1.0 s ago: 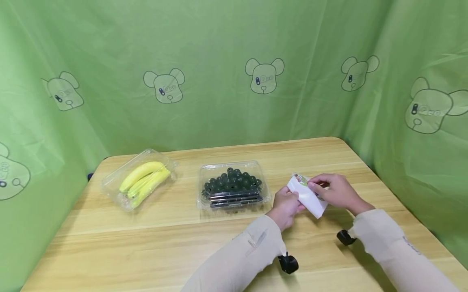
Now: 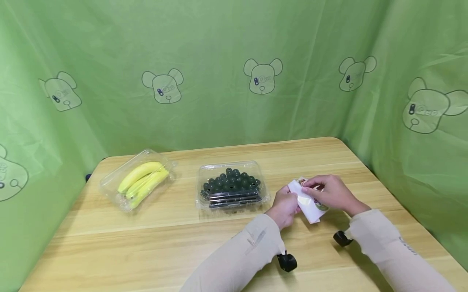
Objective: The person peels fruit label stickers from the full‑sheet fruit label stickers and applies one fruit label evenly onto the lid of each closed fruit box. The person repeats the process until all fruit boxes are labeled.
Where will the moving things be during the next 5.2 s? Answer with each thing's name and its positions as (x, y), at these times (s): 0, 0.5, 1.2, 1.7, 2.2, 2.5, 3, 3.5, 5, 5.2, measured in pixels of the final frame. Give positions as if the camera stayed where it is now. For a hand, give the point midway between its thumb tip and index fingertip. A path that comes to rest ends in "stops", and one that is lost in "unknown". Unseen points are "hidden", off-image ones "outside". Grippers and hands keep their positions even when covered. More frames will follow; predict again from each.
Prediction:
right hand: (314, 188) (313, 188) (315, 188) (316, 186) (318, 184) (319, 183) (321, 182) (322, 181) (327, 177) (328, 176)

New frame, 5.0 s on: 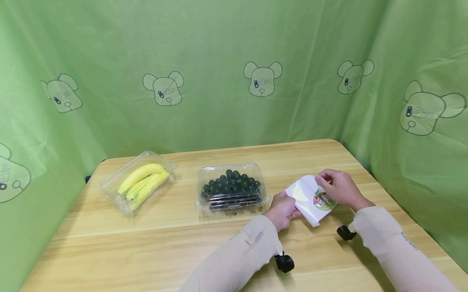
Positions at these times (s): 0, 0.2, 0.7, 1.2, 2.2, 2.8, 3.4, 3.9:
round fruit label sticker: (309, 182) (310, 182) (311, 181) (313, 180) (315, 177) stops
right hand: (327, 178) (328, 177) (330, 175) (332, 174) (335, 171) stops

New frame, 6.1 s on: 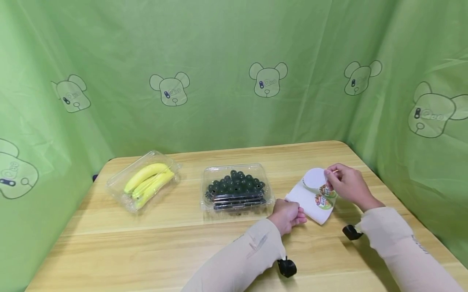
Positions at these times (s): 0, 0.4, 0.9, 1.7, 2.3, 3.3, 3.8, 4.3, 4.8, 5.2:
round fruit label sticker: (315, 178) (314, 178) (313, 178) (311, 178) (310, 177) (310, 175) (310, 178) (309, 178) (306, 174) (303, 169)
left hand: (309, 205) (309, 205) (311, 202) (313, 181) (310, 165) (312, 168) (314, 169) (312, 168) (307, 165) (307, 164)
right hand: (335, 173) (334, 173) (333, 172) (331, 173) (329, 174) (329, 167) (327, 169) (327, 171) (326, 168) (323, 172)

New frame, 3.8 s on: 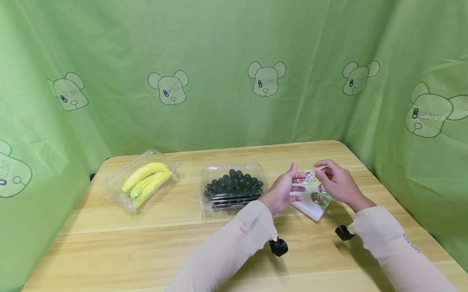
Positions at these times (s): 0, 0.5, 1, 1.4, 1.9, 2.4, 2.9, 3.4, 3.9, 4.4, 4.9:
round fruit label sticker: (308, 178) (307, 177) (304, 174) (302, 168) (303, 168) (304, 168) (305, 172) (303, 179) (304, 177) (302, 175) (295, 175)
left hand: (312, 169) (310, 168) (306, 165) (306, 164) (306, 165) (305, 165) (304, 165) (306, 167) (308, 168) (306, 175) (298, 175)
right hand: (325, 168) (325, 170) (324, 168) (321, 171) (320, 171) (321, 172) (320, 173) (319, 172) (320, 173) (318, 172) (310, 173)

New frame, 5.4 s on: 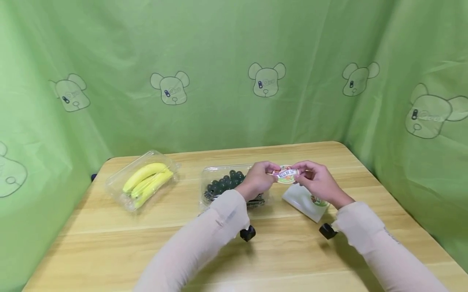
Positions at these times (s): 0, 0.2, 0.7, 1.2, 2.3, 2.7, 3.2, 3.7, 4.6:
round fruit label sticker: (286, 174) (282, 173) (272, 171) (262, 172) (250, 172) (247, 172) (244, 172) (240, 171) (237, 172)
left hand: (290, 175) (285, 174) (276, 171) (266, 172) (254, 172) (252, 173) (249, 172) (246, 173) (243, 173)
right hand: (303, 172) (299, 172) (289, 171) (280, 171) (268, 171) (265, 171) (262, 169) (259, 170) (255, 172)

